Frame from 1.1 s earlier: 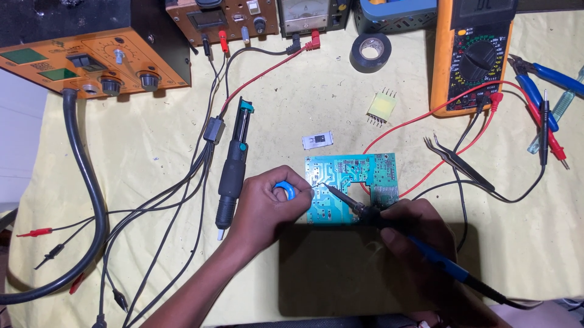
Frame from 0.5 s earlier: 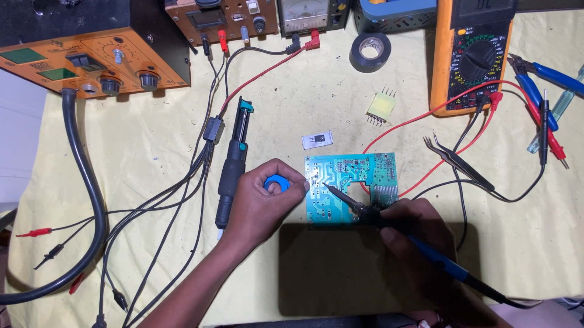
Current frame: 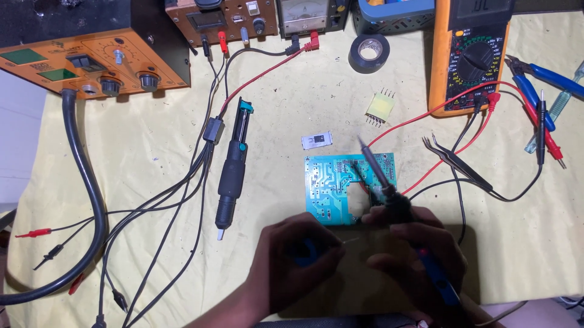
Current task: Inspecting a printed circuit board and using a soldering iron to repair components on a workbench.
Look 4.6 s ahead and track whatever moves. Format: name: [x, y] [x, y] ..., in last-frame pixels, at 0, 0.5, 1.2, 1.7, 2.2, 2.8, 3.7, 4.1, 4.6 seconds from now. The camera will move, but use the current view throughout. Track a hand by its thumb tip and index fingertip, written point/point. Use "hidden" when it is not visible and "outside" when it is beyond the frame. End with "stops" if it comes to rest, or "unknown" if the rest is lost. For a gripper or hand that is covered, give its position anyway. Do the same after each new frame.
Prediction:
blue-handled soldering iron: [412, 228] [389, 245] [432, 228] [423, 230] stops
blue spool of solder wire: [305, 251] [308, 263] [283, 218] [288, 204] [288, 202] [289, 199] [290, 199] [292, 198] [282, 192]
left hand: [344, 249]/[334, 249] [355, 266]/[342, 264] [316, 214]/[312, 222] [312, 201]/[303, 212] [312, 201]/[304, 212] [313, 198]/[304, 209] [314, 198]/[305, 209] [314, 197]/[305, 208] [309, 186]/[302, 197]
right hand: [372, 261]/[398, 233] [361, 263]/[375, 248] [418, 229]/[418, 197] [404, 226]/[403, 212] [398, 228]/[396, 211] stops

